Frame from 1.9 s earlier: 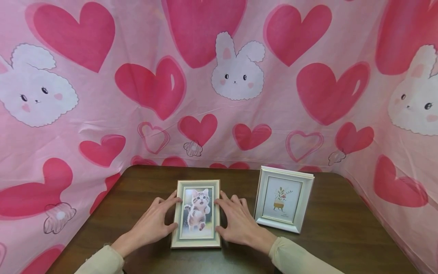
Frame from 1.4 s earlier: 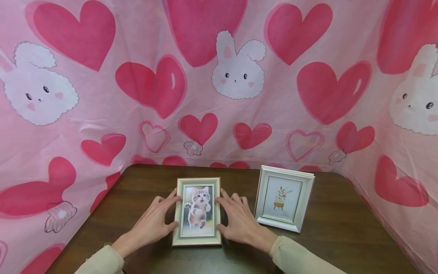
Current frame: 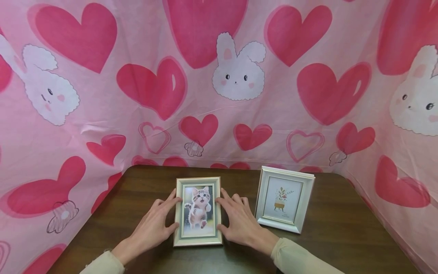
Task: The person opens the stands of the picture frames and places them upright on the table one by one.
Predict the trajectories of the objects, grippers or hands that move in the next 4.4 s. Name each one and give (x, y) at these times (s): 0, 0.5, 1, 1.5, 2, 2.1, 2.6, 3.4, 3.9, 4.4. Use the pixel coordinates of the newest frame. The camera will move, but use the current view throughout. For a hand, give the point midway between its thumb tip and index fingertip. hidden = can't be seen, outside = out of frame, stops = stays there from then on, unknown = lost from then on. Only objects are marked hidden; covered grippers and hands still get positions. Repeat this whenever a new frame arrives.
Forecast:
left hand: (180, 216) (179, 216) (178, 217) (178, 217) (177, 217) (177, 217) (177, 218) (176, 221) (176, 223) (175, 227)

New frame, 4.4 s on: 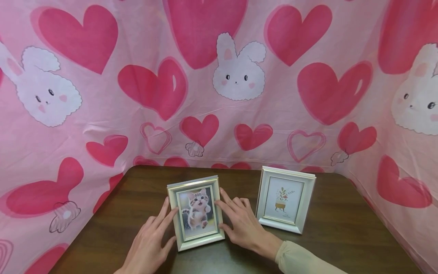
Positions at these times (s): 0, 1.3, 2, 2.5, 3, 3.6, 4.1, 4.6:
left hand: (175, 226) (177, 234) (179, 237) (180, 238) (177, 235) (179, 233) (178, 237) (170, 240)
right hand: (216, 217) (218, 218) (219, 217) (220, 217) (221, 216) (221, 215) (222, 205) (222, 205)

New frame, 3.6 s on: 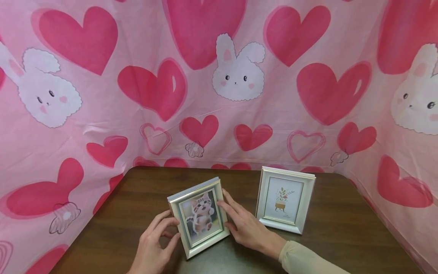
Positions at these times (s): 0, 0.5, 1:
left hand: (179, 234) (178, 238) (170, 240)
right hand: (221, 216) (222, 206) (221, 205)

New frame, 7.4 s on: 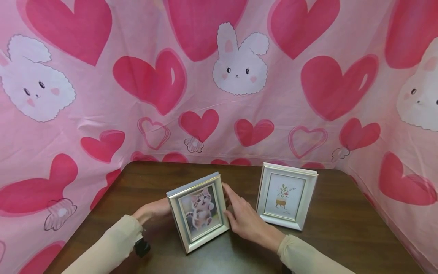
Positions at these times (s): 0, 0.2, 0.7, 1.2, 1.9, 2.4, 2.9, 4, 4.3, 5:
left hand: (189, 203) (191, 203) (195, 199) (179, 190) (164, 199) (178, 218) (179, 220) (178, 219) (178, 219) (177, 215)

